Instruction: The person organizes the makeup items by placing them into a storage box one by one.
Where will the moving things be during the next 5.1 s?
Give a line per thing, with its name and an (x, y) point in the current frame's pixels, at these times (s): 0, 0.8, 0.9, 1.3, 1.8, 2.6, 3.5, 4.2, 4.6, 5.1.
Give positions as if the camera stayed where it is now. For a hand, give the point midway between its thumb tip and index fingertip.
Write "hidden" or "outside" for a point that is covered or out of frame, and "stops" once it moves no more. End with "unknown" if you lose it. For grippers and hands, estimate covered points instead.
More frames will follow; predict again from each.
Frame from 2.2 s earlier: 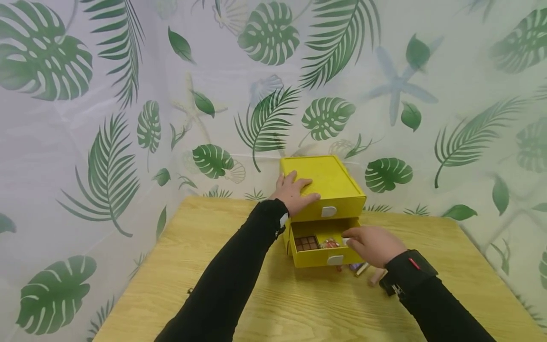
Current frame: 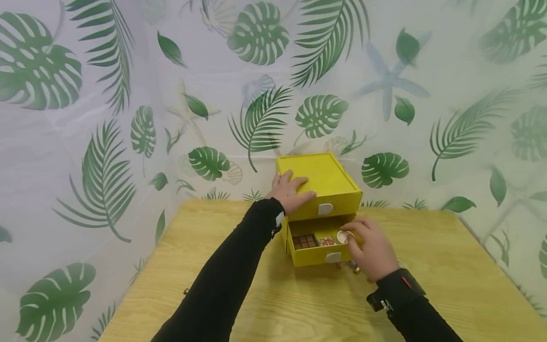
yellow drawer with eyeshadow palettes: (325, 247) (327, 242) (325, 240) (322, 232) stops
yellow drawer with white handle: hidden hidden hidden (317, 247) (317, 247) (316, 246) (320, 250) (321, 255) (323, 260) (326, 270)
right hand: (348, 228) (335, 245) (333, 242) (329, 233) (327, 228) (319, 242) (320, 257) (321, 268) (323, 276) (328, 294)

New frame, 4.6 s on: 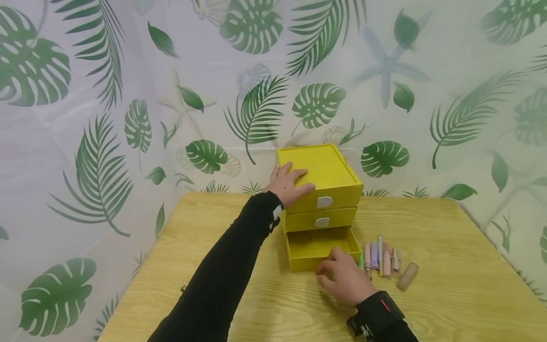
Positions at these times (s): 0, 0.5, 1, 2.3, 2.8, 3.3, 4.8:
yellow drawer with white handle: (322, 251) (325, 261) stops
beige foundation tube: (408, 276) (408, 276) (408, 276) (406, 279) (407, 281) (407, 289) (346, 267)
right hand: (322, 267) (326, 285) (325, 285) (404, 267) (405, 273) (403, 283) (346, 261)

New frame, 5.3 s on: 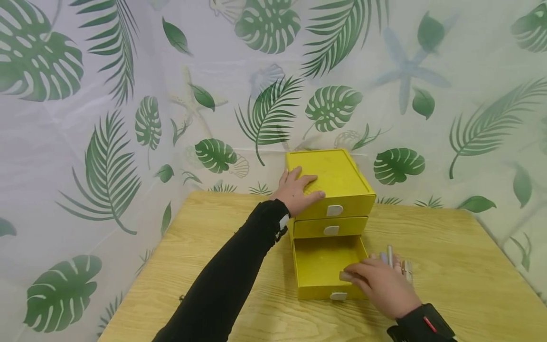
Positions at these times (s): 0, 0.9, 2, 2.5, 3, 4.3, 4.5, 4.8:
right hand: (349, 268) (341, 272) (353, 262) (379, 259) (397, 256) (410, 262) stops

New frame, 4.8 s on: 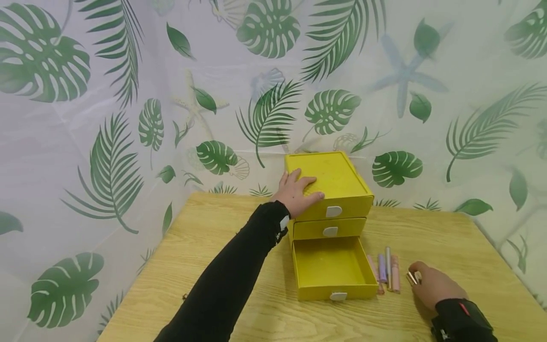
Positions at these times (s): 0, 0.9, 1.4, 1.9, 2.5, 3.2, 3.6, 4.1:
short silver lipstick: (413, 277) (373, 255) (349, 264) (347, 271) (344, 276) stops
right hand: (407, 268) (369, 246) (349, 255) (347, 265) (347, 266) (355, 252) (390, 240) (396, 251)

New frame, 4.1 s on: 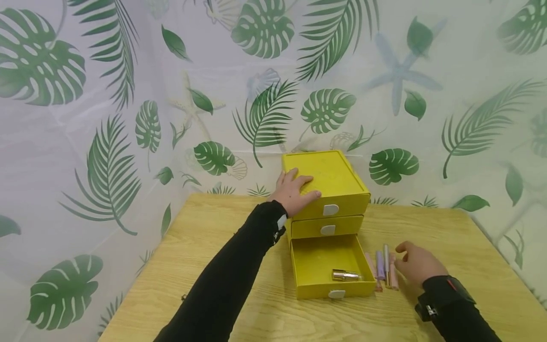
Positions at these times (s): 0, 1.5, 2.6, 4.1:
pink lip gloss with gold cap: (393, 273) (407, 271) (348, 252) (333, 275)
right hand: (394, 248) (405, 266) (349, 245) (337, 260)

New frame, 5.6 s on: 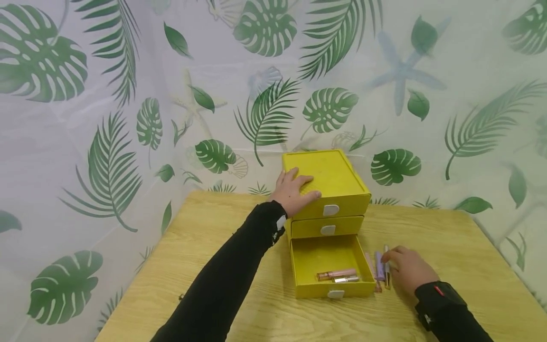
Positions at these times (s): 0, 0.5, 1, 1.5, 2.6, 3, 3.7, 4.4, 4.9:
slim silver makeup pen: (387, 266) (393, 272) (406, 283) (407, 285) (334, 257) (327, 262) (328, 271) (327, 269) (332, 269)
right hand: (385, 258) (389, 266) (403, 274) (406, 276) (336, 252) (328, 256) (330, 261) (330, 255) (357, 239)

